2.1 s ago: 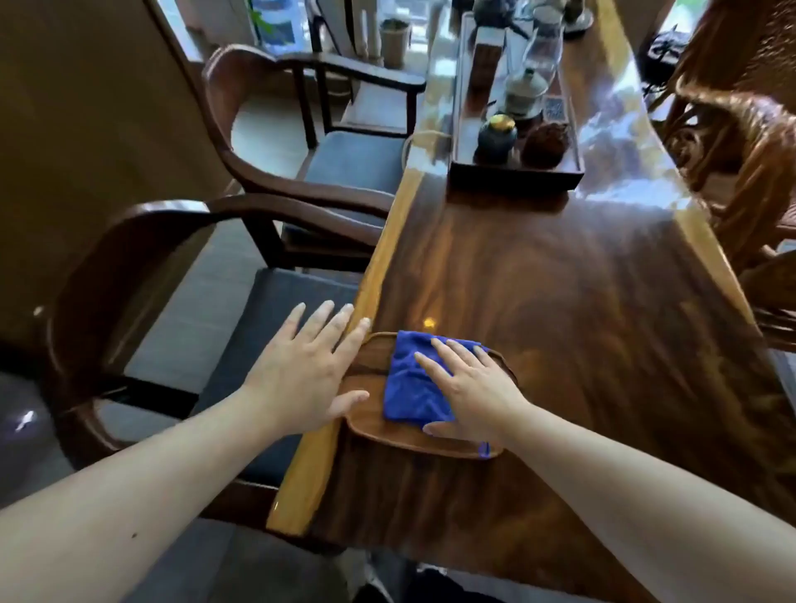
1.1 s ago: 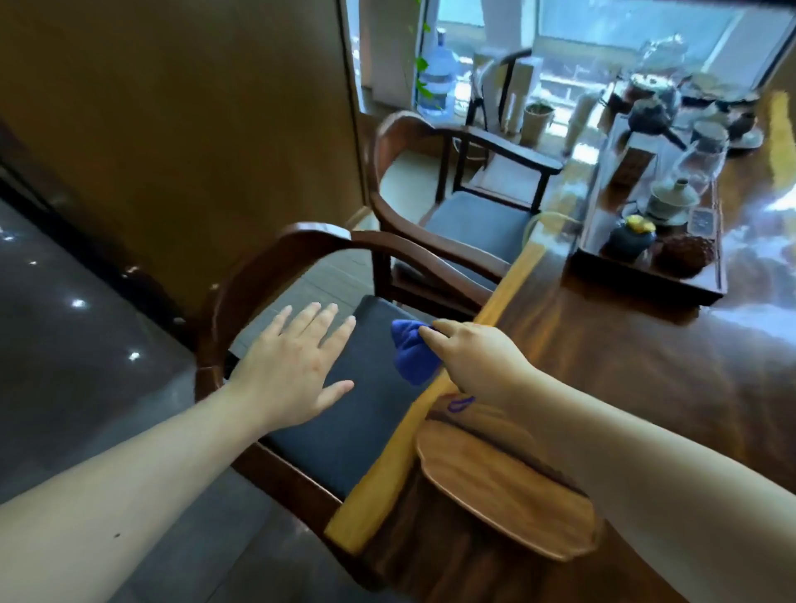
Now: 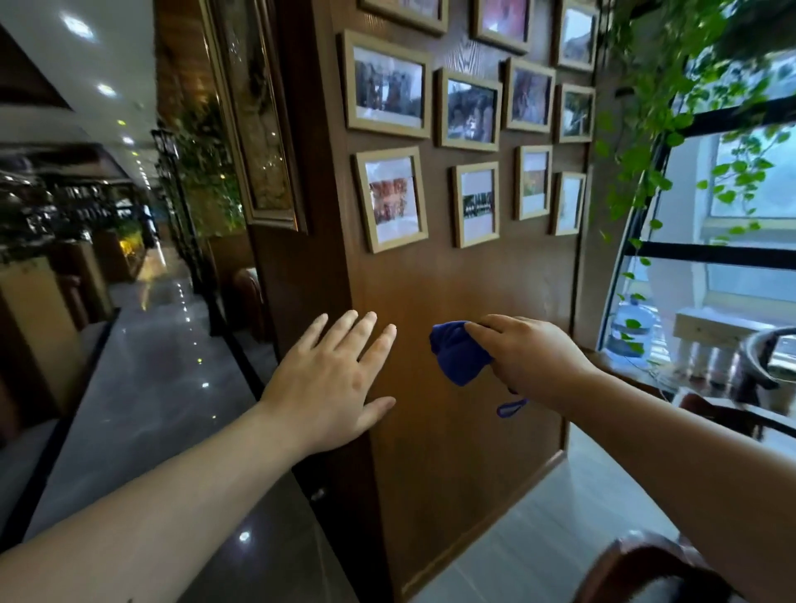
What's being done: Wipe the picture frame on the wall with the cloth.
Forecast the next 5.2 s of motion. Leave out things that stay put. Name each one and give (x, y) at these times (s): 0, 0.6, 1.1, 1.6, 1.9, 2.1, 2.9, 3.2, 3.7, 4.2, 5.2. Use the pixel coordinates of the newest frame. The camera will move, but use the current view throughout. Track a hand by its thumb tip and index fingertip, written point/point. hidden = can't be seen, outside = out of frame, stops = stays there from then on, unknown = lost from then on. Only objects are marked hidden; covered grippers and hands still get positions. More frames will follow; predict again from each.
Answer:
blue cloth: (461, 352) (415, 244) (400, 182) (381, 181) (387, 217) (386, 204) (401, 202) (390, 223) (404, 184) (393, 107) (383, 88)
left hand: (400, 395)/(394, 317) (370, 253)/(367, 210) (364, 215)/(356, 178) (375, 216)/(361, 174) (375, 219)/(364, 178) (375, 219)/(366, 176) (375, 221)/(366, 176) (375, 221)/(365, 176) (377, 220)/(365, 177) (373, 147)/(355, 104) (373, 125)/(347, 79)
right hand: (491, 349)/(464, 318) (431, 243)/(418, 229) (407, 180)/(404, 164) (388, 196)/(385, 172) (386, 233)/(384, 212) (392, 212)/(386, 197) (410, 210)/(404, 194) (401, 228)/(392, 215) (413, 187)/(406, 175) (403, 117)/(398, 96) (390, 97)/(385, 80)

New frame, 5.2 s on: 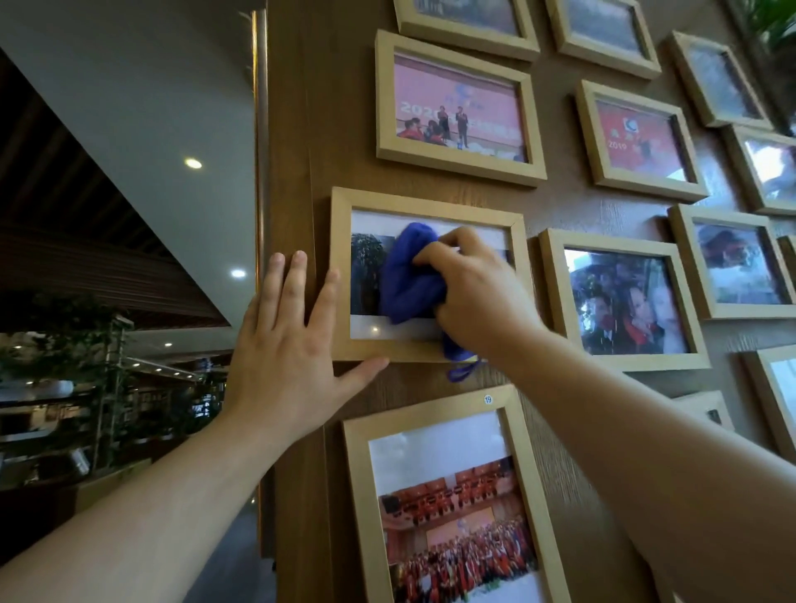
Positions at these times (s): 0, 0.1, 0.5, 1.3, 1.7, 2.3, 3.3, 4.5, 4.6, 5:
blue cloth: (414, 275) (369, 300) (460, 278) (596, 290) (646, 297) (589, 274) (616, 302) (695, 413) (682, 441) (679, 460)
left hand: (385, 352)/(329, 265) (386, 354)/(330, 265) (386, 351)/(326, 266) (529, 408)/(492, 318) (558, 393)/(526, 317) (606, 354)/(545, 288) (604, 369)/(549, 297) (645, 460)/(602, 378) (648, 484)/(606, 400) (666, 504)/(615, 412)
right hand: (433, 290)/(417, 258) (387, 310)/(374, 277) (481, 290)/(468, 262) (625, 313)/(600, 270) (670, 320)/(652, 280) (599, 293)/(597, 259) (633, 316)/(619, 287) (707, 434)/(696, 394) (697, 459)/(682, 422) (703, 470)/(685, 443)

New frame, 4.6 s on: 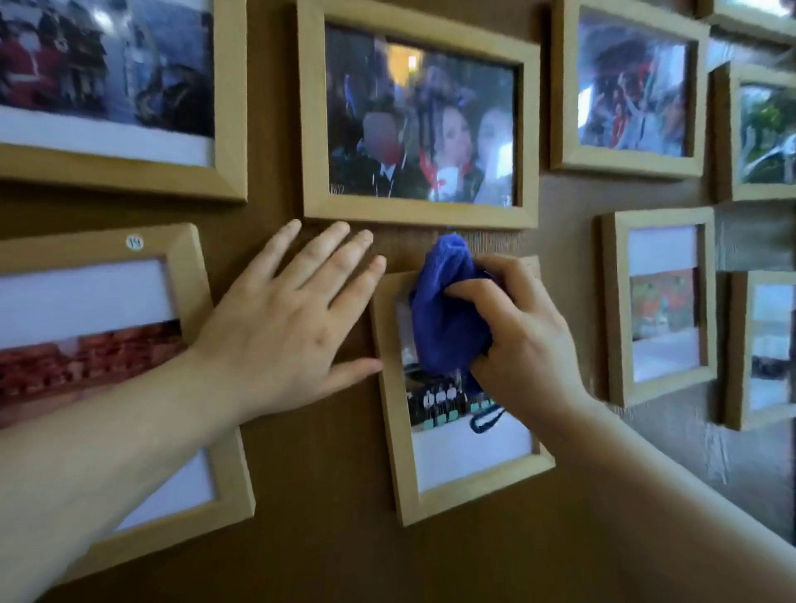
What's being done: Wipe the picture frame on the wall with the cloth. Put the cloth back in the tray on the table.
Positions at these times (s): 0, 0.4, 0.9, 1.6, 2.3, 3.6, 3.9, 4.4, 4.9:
blue cloth: (448, 308) (452, 332) (419, 408) (438, 490) (493, 410) hidden hidden hidden hidden
left hand: (379, 355)/(366, 257) (399, 378)/(382, 273) (392, 378)/(384, 273) (398, 379)/(386, 271) (402, 389)/(402, 286) unknown
right hand: (458, 330)/(454, 286) (474, 343)/(465, 313) (449, 419)/(431, 387) (464, 496)/(448, 467) (520, 422)/(500, 388) unknown

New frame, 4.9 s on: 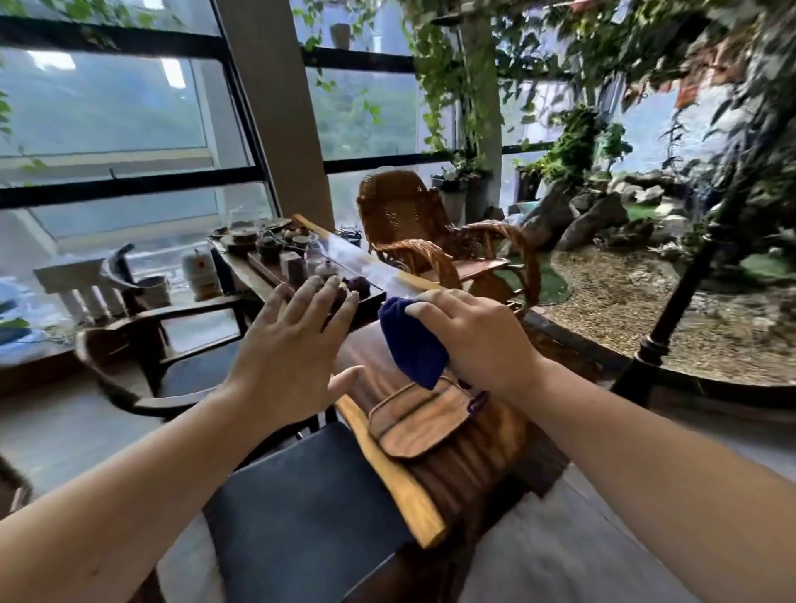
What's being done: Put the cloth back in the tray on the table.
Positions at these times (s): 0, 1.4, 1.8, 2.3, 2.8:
blue cloth: (414, 342) (417, 332) (415, 355) (407, 356) (422, 401)
left hand: (360, 370)/(345, 296) (424, 349)/(411, 339) (405, 359)/(406, 362) (398, 365)/(397, 366) (421, 425)/(423, 430)
right hand: (425, 332)/(412, 309) (426, 333)/(423, 325) (431, 362)/(419, 353) (431, 355)/(419, 353) (454, 413)/(441, 409)

